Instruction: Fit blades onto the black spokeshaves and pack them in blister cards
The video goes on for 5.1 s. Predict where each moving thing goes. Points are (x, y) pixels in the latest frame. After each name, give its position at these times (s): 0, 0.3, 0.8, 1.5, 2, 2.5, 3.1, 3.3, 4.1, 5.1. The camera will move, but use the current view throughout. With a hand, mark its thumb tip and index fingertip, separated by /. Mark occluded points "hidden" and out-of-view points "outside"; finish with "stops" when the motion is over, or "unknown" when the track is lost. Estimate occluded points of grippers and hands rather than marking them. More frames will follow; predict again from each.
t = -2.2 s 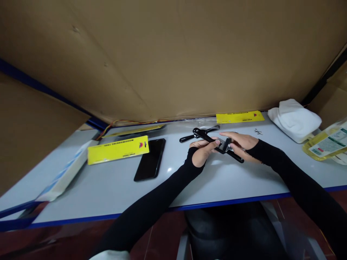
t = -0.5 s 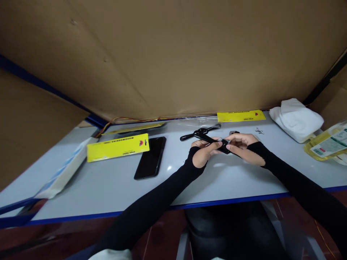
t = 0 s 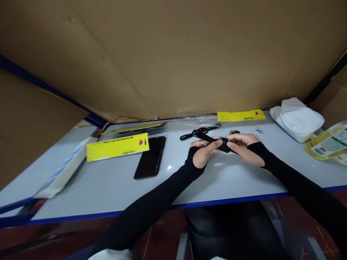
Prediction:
small silver screw: hidden hidden hidden (260, 130) (230, 138) (224, 143) (225, 144) (225, 144) (224, 143) (223, 142)
right hand: (226, 145)/(221, 143) (232, 138)/(228, 137) (252, 128)/(251, 125) (261, 132)/(262, 131) (231, 137)/(233, 138) (227, 142)/(229, 146) (228, 145)/(235, 153) (229, 146)/(236, 153) (226, 144)/(225, 145) (229, 149)/(228, 142)

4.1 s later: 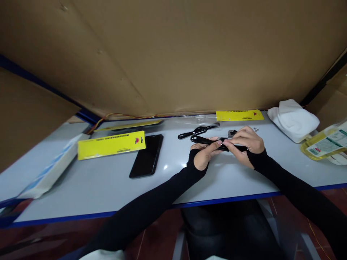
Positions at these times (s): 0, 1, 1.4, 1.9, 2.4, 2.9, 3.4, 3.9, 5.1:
right hand: (225, 143)/(225, 144) (229, 148)/(228, 141) (227, 148)/(225, 143) (226, 151)/(220, 143) (226, 151)/(224, 139) (226, 150)/(234, 150) (225, 151)/(226, 141) (223, 153)/(233, 152) (225, 151)/(237, 155)

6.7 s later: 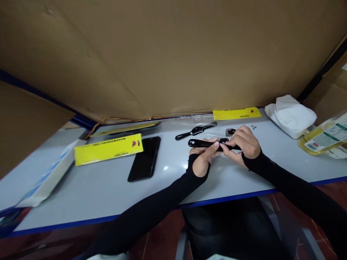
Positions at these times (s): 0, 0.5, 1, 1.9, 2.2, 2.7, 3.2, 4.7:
black spokeshave: (221, 144) (221, 140) (237, 128) (234, 133) (229, 143) (226, 152) (221, 151) (221, 155)
metal blade with black cap: (223, 142) (223, 137) (227, 135) (234, 131) (230, 137) (226, 150) (221, 149) hidden
clear plastic blister: hidden hidden (239, 152) (225, 158) (219, 160) (217, 163) (218, 159) (220, 158)
left hand: (220, 143)/(218, 139) (217, 139)/(219, 137) (220, 148)/(218, 147) unknown
right hand: (225, 142)/(230, 149) (222, 139)/(225, 133) (234, 126)/(241, 127) (236, 134)/(240, 130) (233, 143)/(234, 137) (229, 152)/(229, 145) (223, 152)/(229, 147) (230, 162)/(225, 145)

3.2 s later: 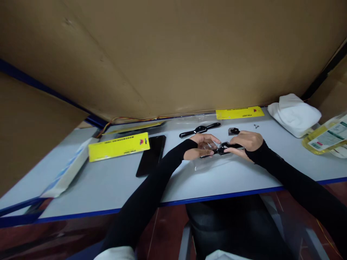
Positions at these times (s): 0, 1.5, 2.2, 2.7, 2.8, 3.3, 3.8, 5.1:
black spokeshave: (223, 149) (224, 153) (225, 130) (220, 141) (219, 141) (218, 147) (218, 146) (206, 174)
metal blade with black cap: (223, 147) hidden hidden (221, 140) (221, 140) (220, 146) (220, 146) (207, 175)
clear plastic blister: (221, 157) (222, 156) (220, 130) (220, 143) (219, 143) (216, 150) (217, 149) (198, 180)
yellow backing card: (240, 113) (240, 113) (240, 113) (240, 113) (240, 113) (239, 114) (241, 116) (248, 130)
left hand: (216, 154)/(220, 145) (218, 157)/(220, 149) (206, 131)/(216, 128) (221, 135)/(220, 134) (221, 135)/(220, 134) (223, 140)/(223, 140) (223, 142)/(222, 139) (216, 177)/(219, 169)
right hand: (225, 150)/(231, 146) (232, 160)/(227, 144) (229, 138)/(234, 137) (226, 145)/(228, 141) (231, 136)/(231, 134) (244, 117)/(244, 111) (244, 121)/(246, 113) (243, 116)/(254, 117)

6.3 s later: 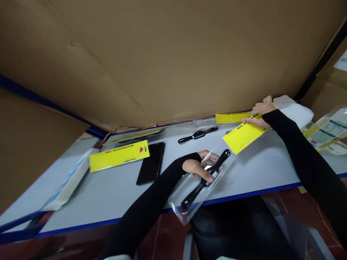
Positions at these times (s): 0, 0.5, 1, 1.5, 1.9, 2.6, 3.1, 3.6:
black spokeshave: (209, 177) (209, 179) (206, 186) (212, 170) hidden hidden hidden hidden
clear plastic blister: (200, 186) (201, 185) (197, 194) (203, 184) (201, 167) (210, 156) (198, 136) (189, 134)
yellow backing card: (247, 133) (250, 133) (230, 154) (224, 142) (208, 157) (214, 145) (194, 131) (187, 130)
left hand: (215, 184)/(218, 173) (215, 186)/(218, 175) (218, 186)/(214, 181) (215, 136)/(227, 151) (210, 135)/(222, 139) (215, 149)/(220, 143) (211, 138)/(200, 132) (205, 133)/(193, 125)
right hand: (238, 122)/(251, 122) (240, 119)/(252, 121) (219, 141)/(228, 141) (232, 117)/(239, 118) (216, 142)/(222, 122) (223, 128)/(233, 113) (221, 154)/(216, 145) (219, 148)/(220, 143)

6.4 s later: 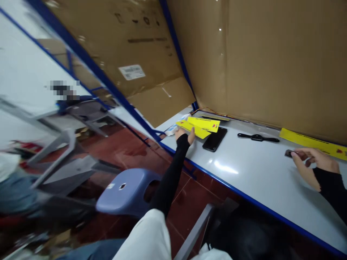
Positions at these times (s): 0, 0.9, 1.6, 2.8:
black spokeshave: (258, 138) (256, 139) (255, 139) (266, 153)
small black blade cap: (291, 154) (293, 157) (304, 149) (285, 165)
right hand: (293, 154)/(294, 153) (291, 158)/(292, 154) (307, 151)/(304, 154) (285, 168)/(287, 165)

